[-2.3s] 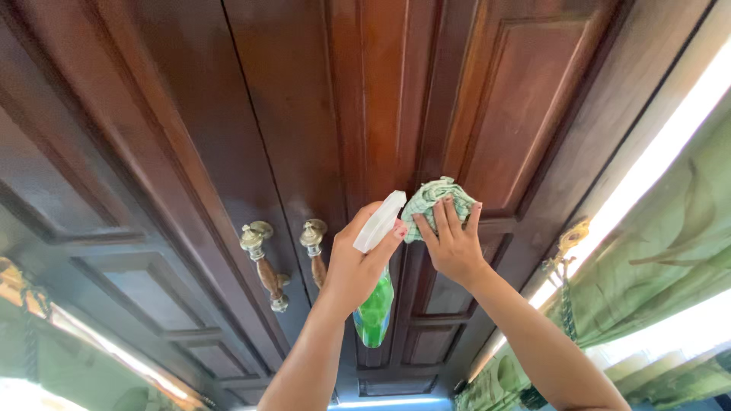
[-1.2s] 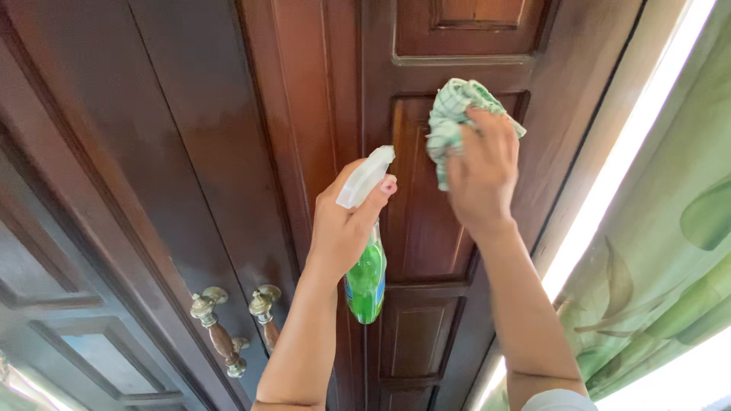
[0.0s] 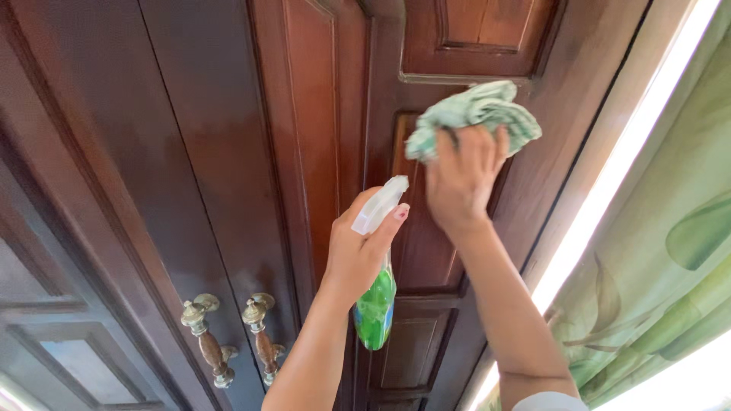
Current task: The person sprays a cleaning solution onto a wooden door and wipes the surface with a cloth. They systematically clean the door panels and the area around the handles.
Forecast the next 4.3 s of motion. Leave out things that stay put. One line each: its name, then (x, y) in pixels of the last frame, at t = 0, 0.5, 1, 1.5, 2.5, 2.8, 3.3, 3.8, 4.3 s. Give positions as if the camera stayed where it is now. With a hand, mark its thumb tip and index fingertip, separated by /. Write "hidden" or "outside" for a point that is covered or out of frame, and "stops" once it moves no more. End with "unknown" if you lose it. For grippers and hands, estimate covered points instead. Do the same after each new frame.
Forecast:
green spray bottle with white nozzle: (375, 267) (356, 251) (339, 261) (350, 261) (345, 277) (343, 289) (349, 296) (363, 305) (370, 298)
green checked cloth: (473, 122) (487, 112) (487, 119) (471, 117) (416, 203) (415, 201) (421, 213) (445, 155) (451, 230)
left hand: (403, 211)/(397, 188) (380, 197)/(378, 176) (360, 207)/(357, 186) (368, 208)/(368, 188) (363, 231)/(366, 210) (364, 244)/(364, 224) (368, 249)/(370, 231) (390, 267)/(383, 243) (396, 260)/(391, 236)
right hand: (430, 154)/(435, 129) (444, 136)/(449, 123) (442, 141)/(453, 129) (430, 142)/(440, 121) (388, 240)/(379, 222) (392, 238)/(380, 216) (397, 249)/(385, 225) (423, 197)/(406, 167) (418, 258)/(424, 232)

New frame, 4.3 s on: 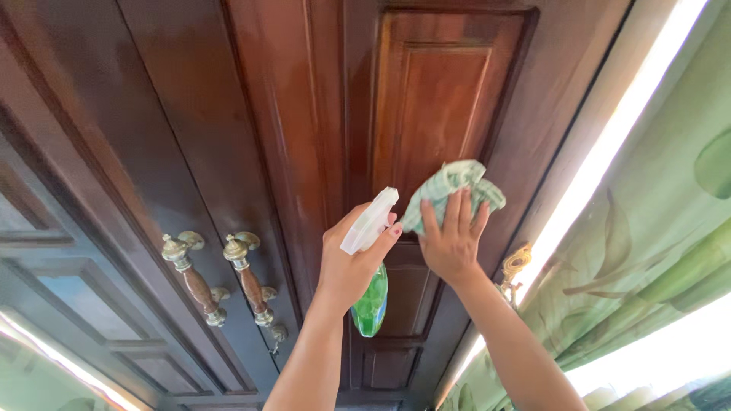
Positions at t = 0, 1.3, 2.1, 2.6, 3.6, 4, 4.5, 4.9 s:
green spray bottle with white nozzle: (369, 267) (407, 275) (412, 278) (416, 281) (431, 286) (447, 300) (442, 322) (433, 316)
green checked cloth: (453, 196) (486, 185) (487, 220) (539, 101) (530, 141) (511, 226) (481, 278) (517, 204)
left hand: (396, 229)/(390, 203) (436, 234)/(432, 219) (449, 243)/(445, 221) (453, 245)/(446, 226) (465, 247)/(457, 230) (478, 263)/(471, 248) (469, 287)/(462, 273) (460, 283)/(452, 264)
right hand: (418, 225)/(425, 198) (466, 212)/(460, 187) (452, 241)/(468, 214) (485, 140)/(522, 93) (474, 174)/(518, 136) (466, 244)/(502, 220) (447, 297)/(466, 277) (469, 223)/(512, 195)

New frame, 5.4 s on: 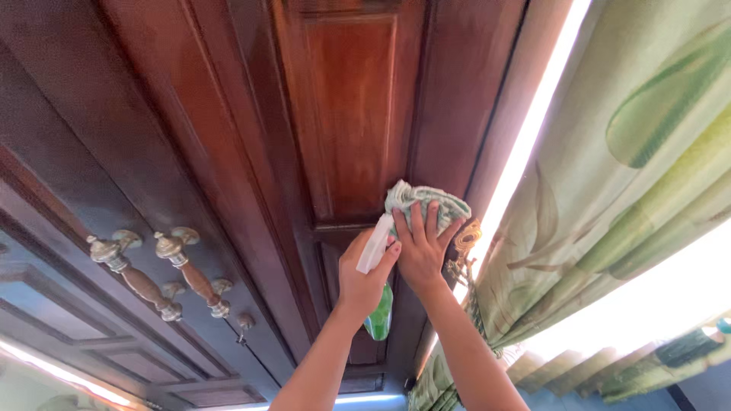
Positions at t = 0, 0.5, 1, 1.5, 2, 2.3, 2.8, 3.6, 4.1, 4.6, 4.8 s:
green spray bottle with white nozzle: (378, 281) (353, 304) (312, 312) (299, 313) (300, 314) (302, 309) (296, 311) (295, 306) (299, 304) (298, 302) (302, 299)
green checked cloth: (425, 209) (386, 231) (374, 237) (337, 240) (395, 238) (352, 240) (401, 235) (347, 199) (361, 175) (349, 224) (361, 190)
left hand: (396, 246)/(388, 228) (363, 270)/(354, 254) (320, 276)/(311, 265) (307, 278)/(299, 267) (308, 280)/(301, 267) (311, 276)/(301, 263) (305, 277)/(297, 264) (305, 271)/(295, 257) (309, 268)/(301, 255) (310, 264)/(305, 252) (316, 261)/(309, 247)
right hand: (395, 232)/(397, 210) (368, 258)/(363, 242) (367, 256)/(355, 244) (316, 265)/(308, 241) (373, 250)/(370, 234) (339, 257)/(325, 238) (390, 253)/(377, 235) (326, 223)/(308, 204) (350, 195)/(322, 185) (335, 248)/(322, 238) (354, 213)/(328, 200)

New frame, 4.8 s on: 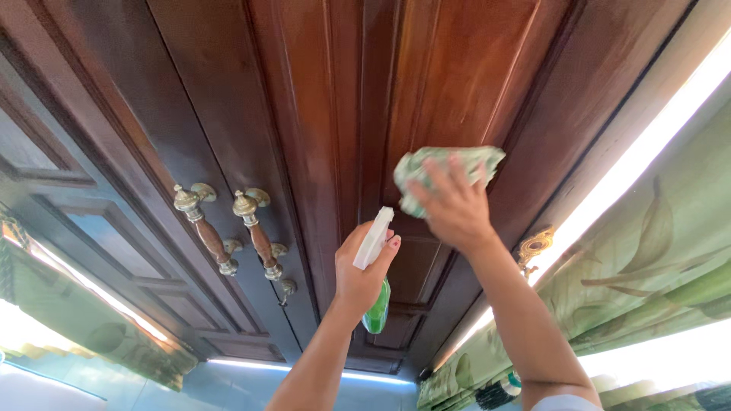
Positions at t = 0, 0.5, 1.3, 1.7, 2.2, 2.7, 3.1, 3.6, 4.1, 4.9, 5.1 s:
green spray bottle with white nozzle: (375, 274) (397, 272) (344, 272) (290, 259) (264, 222) (288, 214) (310, 250) (318, 257) (312, 256) (309, 250) (312, 246)
green checked cloth: (445, 176) (438, 198) (369, 196) (337, 166) (333, 99) (344, 78) (351, 190) (356, 133) (350, 189) (363, 157) (379, 125)
left hand: (395, 240)/(388, 224) (415, 236)/(407, 218) (355, 235)/(346, 222) (305, 225)/(297, 212) (279, 186)/(274, 171) (300, 174)/(295, 168) (321, 215)/(315, 206) (329, 223)/(322, 215) (323, 222)/(318, 216) (320, 215)/(314, 206) (324, 212)/(318, 202)
right hand: (431, 198)/(411, 180) (414, 222)/(405, 203) (360, 224)/(339, 206) (328, 191)/(301, 177) (323, 126)/(291, 104) (340, 111)/(320, 64) (348, 224)/(331, 205) (341, 163)/(326, 144) (352, 216)/(329, 201) (362, 185)/(334, 166) (360, 156)/(341, 129)

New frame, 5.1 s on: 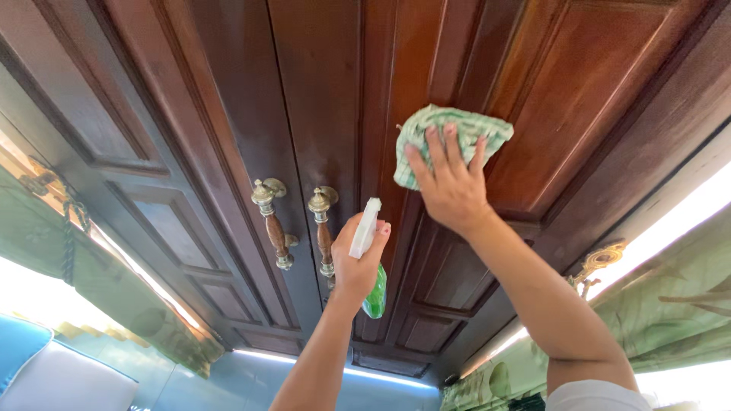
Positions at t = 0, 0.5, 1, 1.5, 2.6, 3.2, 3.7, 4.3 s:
green spray bottle with white nozzle: (371, 261) (382, 264) (386, 267) (397, 264) (438, 276) (389, 275) (313, 253) (286, 240)
green checked cloth: (449, 143) (433, 210) (434, 224) (487, 141) (486, 222) (446, 217) (378, 177) (368, 177)
left hand: (385, 228)/(378, 217) (396, 232)/(391, 224) (402, 235)/(397, 223) (413, 230)/(406, 220) (452, 246)/(447, 237) (402, 243)/(395, 232) (330, 222)/(326, 209) (305, 211)/(304, 199)
right hand: (424, 172)/(410, 145) (431, 234)/(409, 215) (422, 248)/(407, 226) (475, 157)/(477, 131) (473, 238)/(468, 219) (433, 230)/(427, 212) (366, 191)/(357, 175) (368, 203)/(351, 185)

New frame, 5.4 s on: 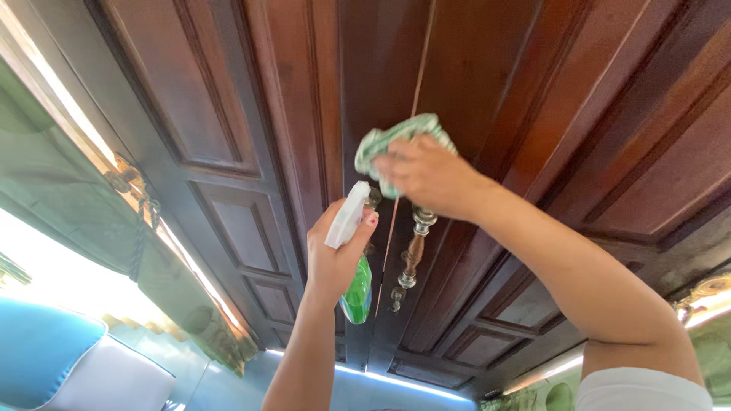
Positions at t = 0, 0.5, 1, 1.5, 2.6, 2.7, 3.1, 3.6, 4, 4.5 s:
green spray bottle with white nozzle: (354, 255) (329, 237) (312, 232) (293, 229) (256, 226) (254, 228) (249, 228) (239, 217) (212, 198) (174, 198)
green checked cloth: (402, 151) (414, 92) (394, 94) (367, 167) (310, 122) (313, 159) (311, 134) (314, 181) (274, 89) (285, 175)
left hand: (371, 218)/(364, 204) (352, 201)/(348, 187) (336, 199)/(337, 187) (316, 196)/(316, 183) (278, 192)/(280, 185) (276, 194)/(278, 186) (270, 192)/(272, 182) (258, 181)/(254, 166) (227, 168)/(221, 148) (195, 166)/(201, 153)
right hand: (400, 181)/(383, 168) (413, 124)/(385, 107) (386, 128)/(367, 113) (360, 197)/(356, 192) (297, 149)/(285, 124) (297, 193)/(292, 176) (302, 167)/(290, 151) (296, 209)/(284, 191) (261, 122)/(244, 92) (277, 191)/(259, 173)

